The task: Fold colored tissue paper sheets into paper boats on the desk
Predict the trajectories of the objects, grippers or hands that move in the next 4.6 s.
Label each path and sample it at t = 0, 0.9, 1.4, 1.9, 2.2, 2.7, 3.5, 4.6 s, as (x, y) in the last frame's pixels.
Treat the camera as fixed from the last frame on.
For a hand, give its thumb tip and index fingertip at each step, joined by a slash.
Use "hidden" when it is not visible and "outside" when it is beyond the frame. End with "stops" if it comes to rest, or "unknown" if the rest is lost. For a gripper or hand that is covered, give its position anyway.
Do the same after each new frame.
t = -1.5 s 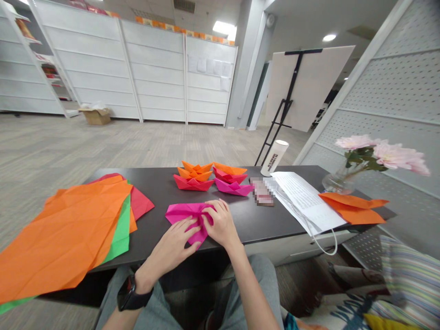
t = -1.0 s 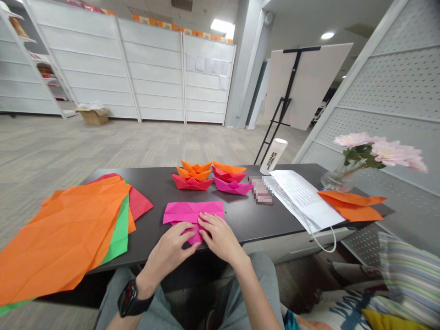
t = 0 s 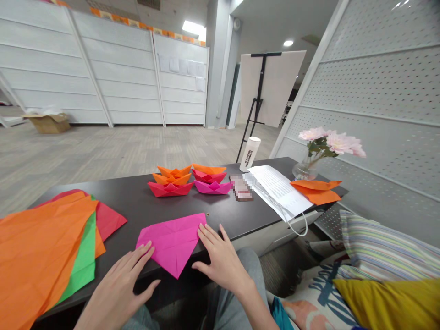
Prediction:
magenta tissue paper sheet: (174, 241) (175, 235) (174, 242) (174, 235) (173, 233) (173, 230) (175, 233) (166, 225)
left hand: (155, 277)/(156, 247) (145, 239)/(149, 236) (144, 275)/(148, 253) (143, 251)/(145, 250) (144, 244)/(140, 247) (166, 265)/(173, 242) (146, 268)/(153, 248) (151, 238)/(153, 234)
right hand: (194, 263)/(195, 230) (201, 228)/(195, 225) (201, 260)/(195, 236) (203, 233)/(199, 234) (202, 230)/(203, 227) (176, 269)/(167, 247) (204, 255)/(197, 236) (197, 225)/(191, 214)

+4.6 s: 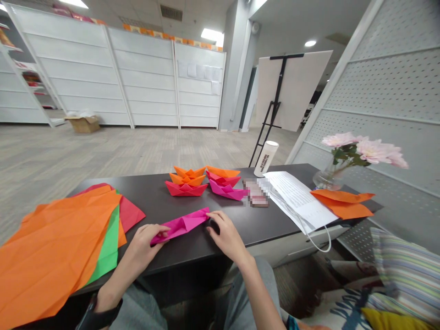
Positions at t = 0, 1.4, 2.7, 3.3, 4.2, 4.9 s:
magenta tissue paper sheet: (181, 225) (182, 230) (182, 232) (181, 233) (185, 235) (185, 235)
left hand: (168, 236)/(168, 232) (166, 242)/(172, 236) (166, 239)/(168, 232) (165, 239)/(167, 231) (167, 244)/(168, 242) (166, 241)/(165, 241)
right hand: (211, 228)/(206, 216) (198, 242)/(195, 225) (211, 225)/(209, 223) (207, 236)/(205, 222) (210, 232)/(209, 223) (215, 236)/(216, 237)

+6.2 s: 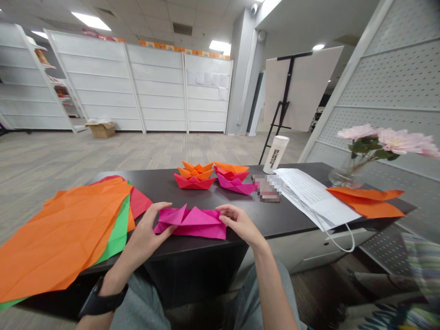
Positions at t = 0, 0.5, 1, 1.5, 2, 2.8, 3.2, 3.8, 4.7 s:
magenta tissue paper sheet: (192, 223) (197, 225) (200, 219) (195, 223) (195, 216) (193, 213) (195, 210) stops
left hand: (174, 222)/(172, 205) (188, 211)/(191, 209) (195, 205)/(195, 203) (175, 244)/(177, 213) (173, 248)/(172, 212) (171, 230)/(167, 216) (166, 219)/(161, 217) (170, 222)/(167, 224) (169, 221)/(167, 226)
right hand: (218, 216)/(215, 211) (222, 213)/(217, 215) (216, 223)/(215, 219) (222, 218)/(222, 224) (221, 240)/(214, 214) (221, 218)/(219, 212) (221, 213)/(220, 216) stops

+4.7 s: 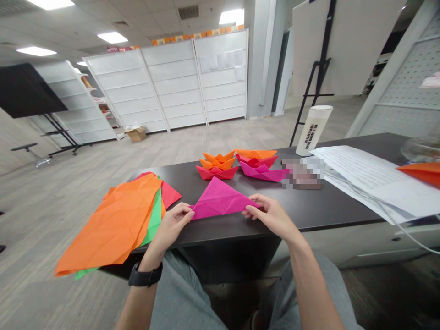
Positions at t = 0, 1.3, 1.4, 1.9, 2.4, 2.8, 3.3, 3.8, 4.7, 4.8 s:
left hand: (195, 213)/(194, 217) (195, 210)/(194, 213) (196, 210)/(190, 211) (198, 217)/(191, 215) (200, 219)/(198, 214) (201, 220)/(198, 215) (200, 217)/(196, 210) (198, 215)/(195, 211) (194, 210)/(191, 209) (193, 210)/(190, 209)

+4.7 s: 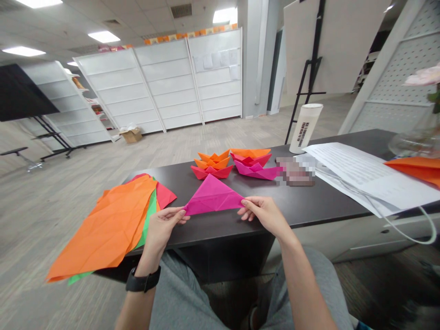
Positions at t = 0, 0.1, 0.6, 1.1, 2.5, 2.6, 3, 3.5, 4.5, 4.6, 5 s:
magenta tissue paper sheet: (212, 197) (213, 197) (194, 199) (198, 210) (204, 220) (205, 225) (215, 226) (215, 225) (211, 222) stops
left hand: (188, 210)/(186, 209) (187, 210)/(184, 209) (201, 211)/(201, 213) (202, 222)/(198, 216) (196, 220)/(193, 217) (200, 223)/(199, 221) (193, 220)/(194, 217) (194, 223)/(207, 212) (200, 241)/(215, 234) (199, 244)/(216, 238) (203, 251)/(218, 240)
right hand: (239, 199)/(239, 208) (240, 199)/(239, 208) (220, 209)/(219, 220) (198, 242)/(196, 209) (216, 222)/(214, 202) (213, 222)/(215, 201) (231, 212)/(221, 203) (232, 213)/(216, 201) (226, 230)/(207, 221) (226, 234)/(207, 222) (229, 236)/(208, 228)

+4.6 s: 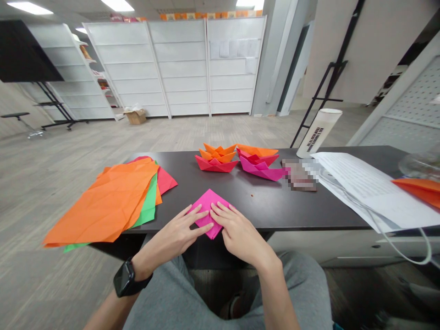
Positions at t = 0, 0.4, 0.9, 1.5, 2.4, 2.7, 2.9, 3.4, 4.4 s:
magenta tissue paper sheet: (210, 213) (212, 213) (212, 217) (211, 217) (193, 213) (203, 216) (202, 216) (199, 203) (211, 216)
left hand: (196, 232)/(213, 228) (199, 239)/(216, 231) (199, 222)/(207, 221) (200, 206)/(204, 205) (187, 229)/(195, 208) (198, 241)/(203, 210) (190, 236)/(195, 208) (181, 223)/(183, 221) (197, 245)/(206, 215)
right hand: (224, 227)/(206, 212) (226, 228)/(207, 218) (226, 218)/(213, 215) (227, 206)/(222, 209) (230, 229)/(222, 212) (219, 236)/(207, 213) (226, 234)/(215, 213) (229, 226)/(219, 201) (227, 223)/(215, 214)

